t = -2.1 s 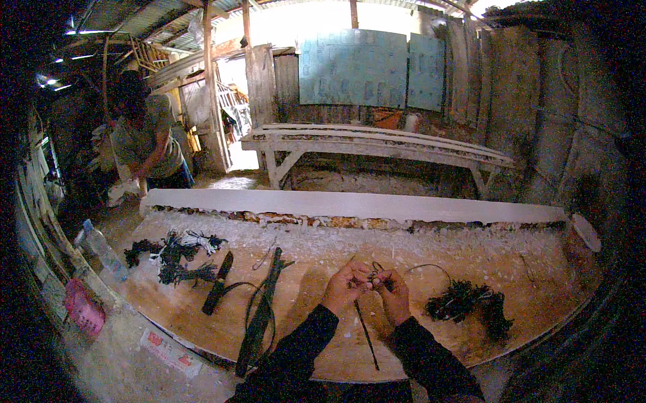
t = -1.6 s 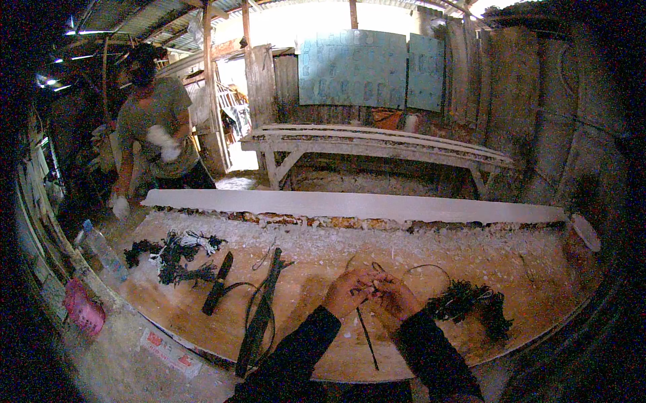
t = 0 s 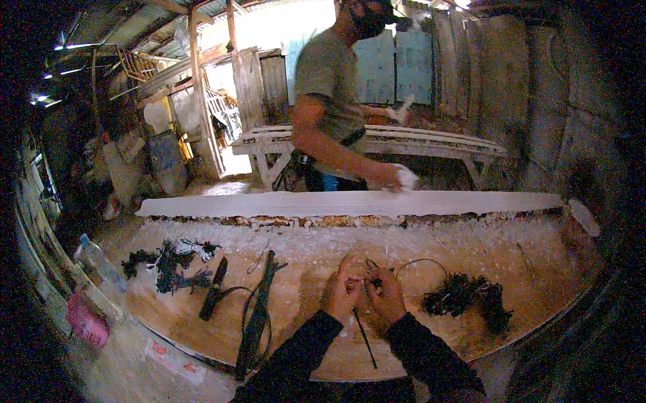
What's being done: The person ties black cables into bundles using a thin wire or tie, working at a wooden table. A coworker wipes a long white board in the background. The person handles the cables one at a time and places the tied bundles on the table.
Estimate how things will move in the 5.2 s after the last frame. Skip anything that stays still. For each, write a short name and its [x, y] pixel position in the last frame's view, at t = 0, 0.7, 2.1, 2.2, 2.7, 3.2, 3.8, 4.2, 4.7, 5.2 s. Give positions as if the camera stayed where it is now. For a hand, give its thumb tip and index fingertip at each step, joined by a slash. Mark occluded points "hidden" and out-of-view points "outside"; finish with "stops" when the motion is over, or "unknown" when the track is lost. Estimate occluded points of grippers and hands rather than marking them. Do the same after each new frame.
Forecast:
small bunch of thin black cable loops: [368, 280] [362, 287] [361, 282] [361, 283] [361, 281] [361, 283] [356, 284] [359, 288] [361, 296] [360, 285]
left hand: [360, 281]/[355, 259] [360, 283]/[355, 271] [359, 283]/[358, 275] [358, 284]/[358, 276] [359, 284]/[357, 276] [359, 283]/[358, 276] [359, 283]/[359, 278] [360, 288]/[361, 286] [356, 299]/[355, 296] [364, 291]/[366, 282]
right hand: [368, 284]/[370, 279] [368, 283]/[364, 281] [369, 281]/[366, 280] [368, 281]/[367, 281] [367, 280]/[366, 279] [370, 280]/[368, 281] [371, 279]/[369, 275] [367, 286]/[366, 281] [373, 293]/[371, 293] [368, 285]/[373, 281]

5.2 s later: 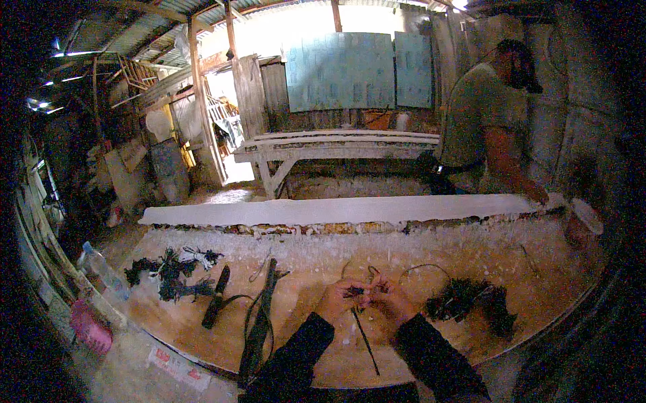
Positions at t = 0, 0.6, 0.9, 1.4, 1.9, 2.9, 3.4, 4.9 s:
small bunch of thin black cable loops: [360, 291] [361, 287] [359, 286] [354, 284] [363, 283] [361, 283] [359, 284] [343, 287]
left hand: [365, 298]/[367, 289] [351, 291]/[357, 287] [344, 290]/[354, 283] [349, 284]/[349, 280] [356, 286]/[360, 273] [345, 285]/[347, 276] [348, 284]/[345, 270] [329, 277]/[325, 276]
right hand: [369, 291]/[374, 288] [367, 289]/[373, 287] [367, 291]/[373, 291] [365, 292]/[367, 286] [364, 294]/[365, 288] [388, 274]/[380, 272] [386, 277]/[378, 273] [365, 300]/[363, 300]

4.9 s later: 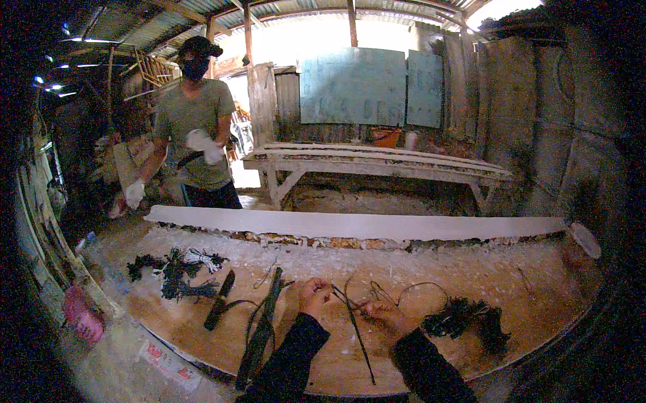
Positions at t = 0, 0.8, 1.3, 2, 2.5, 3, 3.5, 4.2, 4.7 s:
small bunch of thin black cable loops: [345, 299] [373, 307] [345, 299] [380, 309] [361, 293] [354, 304] [381, 302] [354, 310] [380, 311]
left hand: [331, 288]/[328, 288] [368, 318]/[367, 314] [335, 285]/[333, 284] [373, 322]/[372, 316] [346, 294]/[344, 294] [345, 297]/[344, 293] [375, 320]/[373, 318] [351, 297]/[347, 297] [375, 324]/[373, 320]
right hand: [367, 312]/[365, 313] [383, 301]/[389, 298] [356, 323]/[356, 315] [397, 291]/[398, 290] [381, 299]/[385, 297] [365, 319]/[364, 318] [393, 296]/[393, 289] [363, 325]/[362, 323] [391, 297]/[392, 292]

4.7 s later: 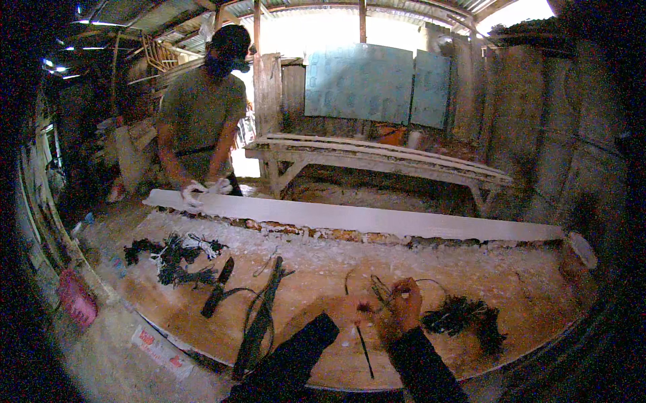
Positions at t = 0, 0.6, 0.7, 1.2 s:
small bunch of thin black cable loops: [380, 304] [351, 289] [347, 296] [375, 303]
left hand: [373, 318]/[371, 314] [341, 280]/[338, 281] [341, 279]/[337, 279] [366, 316]/[368, 311]
right hand: [391, 291]/[392, 286] [371, 307]/[370, 304] [358, 321]/[356, 316] [387, 292]/[394, 292]

